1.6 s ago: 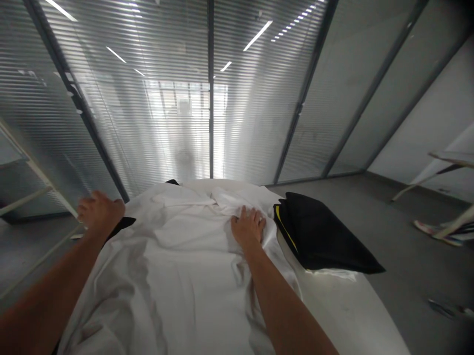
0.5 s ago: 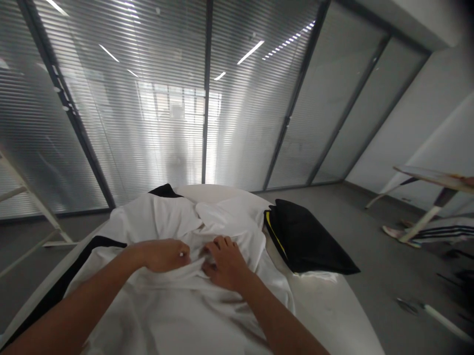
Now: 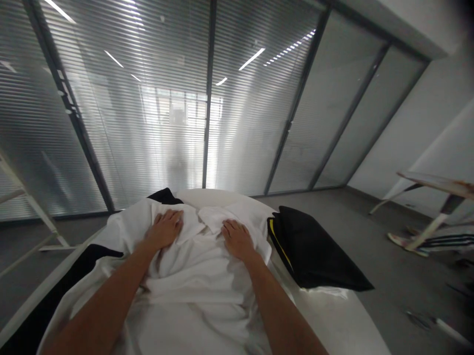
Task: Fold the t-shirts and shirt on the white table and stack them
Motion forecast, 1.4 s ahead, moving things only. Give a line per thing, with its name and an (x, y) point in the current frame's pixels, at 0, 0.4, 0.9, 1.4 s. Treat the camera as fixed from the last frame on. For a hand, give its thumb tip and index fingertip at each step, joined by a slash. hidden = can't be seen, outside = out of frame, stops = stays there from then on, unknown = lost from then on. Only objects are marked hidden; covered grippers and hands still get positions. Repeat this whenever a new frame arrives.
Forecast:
white shirt: (191, 279) (190, 280) (188, 280) (186, 289)
right hand: (225, 227)/(224, 221) (238, 226)/(245, 218) (214, 233)/(217, 220) (217, 244)/(224, 230)

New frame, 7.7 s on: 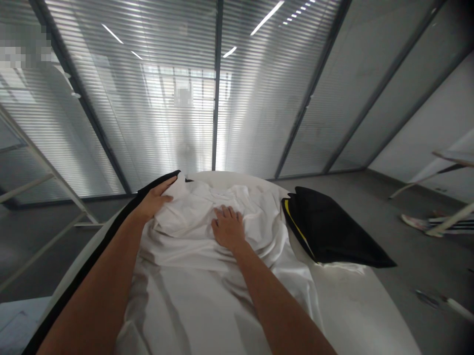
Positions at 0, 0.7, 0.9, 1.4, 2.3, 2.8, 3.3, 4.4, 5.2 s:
white shirt: (211, 264) (204, 261) (200, 260) (202, 258) (201, 261) (200, 265) (198, 266) (201, 264) (202, 264)
left hand: (172, 198)/(172, 185) (177, 194)/(181, 187) (181, 193)/(187, 186) (169, 213)/(172, 209) (163, 212)/(164, 212) (150, 226)/(147, 225) (143, 232)/(144, 234) (164, 217)/(159, 220) (164, 209)/(161, 216)
right hand: (215, 220)/(215, 209) (214, 198)/(210, 193) (199, 181)/(197, 180) (196, 180)/(196, 178) (190, 184)/(194, 175) (187, 203)/(183, 199) (201, 200)/(198, 193) (200, 200)/(199, 193) (200, 194)/(204, 185)

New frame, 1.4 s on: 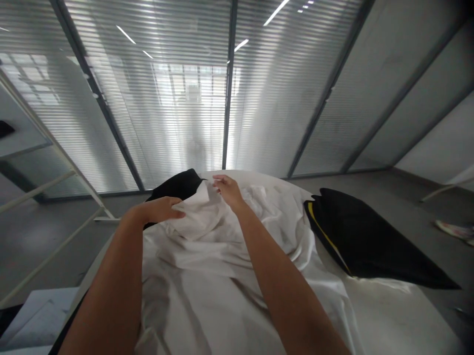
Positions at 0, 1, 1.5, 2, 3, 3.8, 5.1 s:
left hand: (187, 215)/(189, 210) (180, 213)/(180, 214) (167, 228)/(163, 226) (161, 234)/(161, 235) (181, 218)/(175, 222) (180, 210)/(177, 217) (181, 206)/(175, 211)
right hand: (213, 180)/(212, 178) (207, 185)/(210, 175) (202, 204)/(198, 200) (217, 201)/(213, 193) (217, 201)/(215, 194) (216, 195)/(220, 186) (221, 206)/(221, 201)

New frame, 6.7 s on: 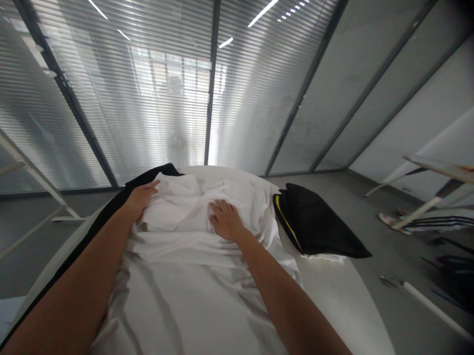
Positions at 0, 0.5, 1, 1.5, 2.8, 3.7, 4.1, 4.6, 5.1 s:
left hand: (158, 189)/(158, 181) (153, 191)/(148, 178) (186, 202)/(184, 191) stops
right hand: (212, 216)/(211, 204) (209, 215)/(208, 205) (215, 212)/(212, 203) (254, 200)/(256, 193) (294, 187)/(292, 180) (304, 190)/(298, 180) (249, 211)/(238, 197) (244, 207)/(248, 198) unknown

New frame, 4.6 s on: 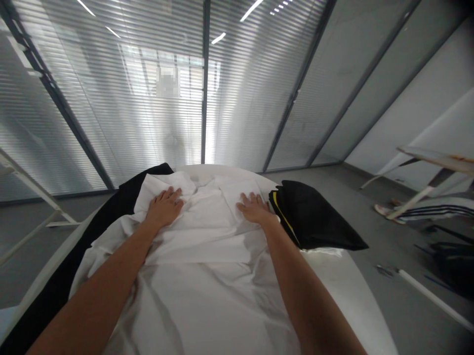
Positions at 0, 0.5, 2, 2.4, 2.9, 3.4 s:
white shirt: (194, 257) (193, 258) (192, 257) (189, 259) (186, 260) (179, 263)
left hand: (181, 201)/(180, 189) (181, 201)/(179, 189) (195, 191)/(200, 187) (205, 198)/(209, 193) (193, 194)/(196, 183) (190, 198)/(188, 179)

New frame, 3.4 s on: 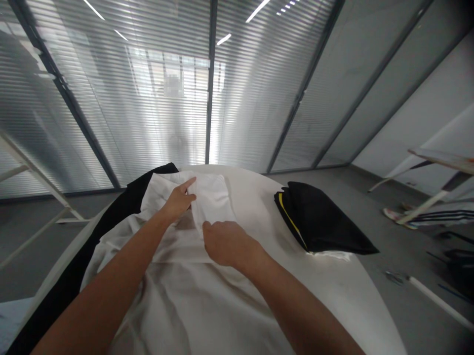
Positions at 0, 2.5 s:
left hand: (197, 198)/(195, 179) (159, 188)/(160, 191)
right hand: (211, 239)/(206, 236) (212, 208)/(207, 194)

